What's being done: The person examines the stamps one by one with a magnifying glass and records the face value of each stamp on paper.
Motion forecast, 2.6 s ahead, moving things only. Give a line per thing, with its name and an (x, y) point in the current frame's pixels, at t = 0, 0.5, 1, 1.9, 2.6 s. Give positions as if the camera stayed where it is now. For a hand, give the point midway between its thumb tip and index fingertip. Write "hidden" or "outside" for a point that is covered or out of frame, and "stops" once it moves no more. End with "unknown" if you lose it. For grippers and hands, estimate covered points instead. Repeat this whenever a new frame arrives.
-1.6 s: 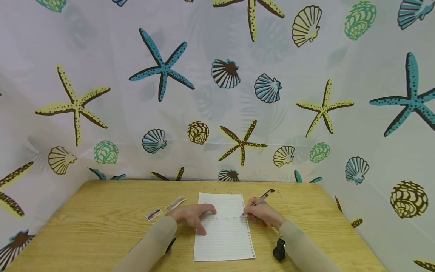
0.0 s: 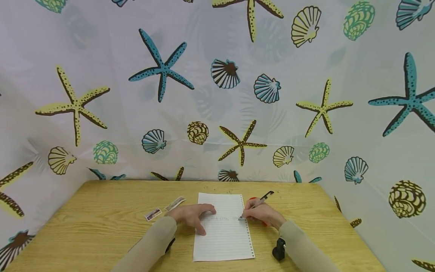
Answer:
gray and black pen: (258, 203) (259, 203) (267, 203) (275, 215) (277, 218)
right hand: (230, 207) (228, 201) (234, 194) (250, 194) (254, 199)

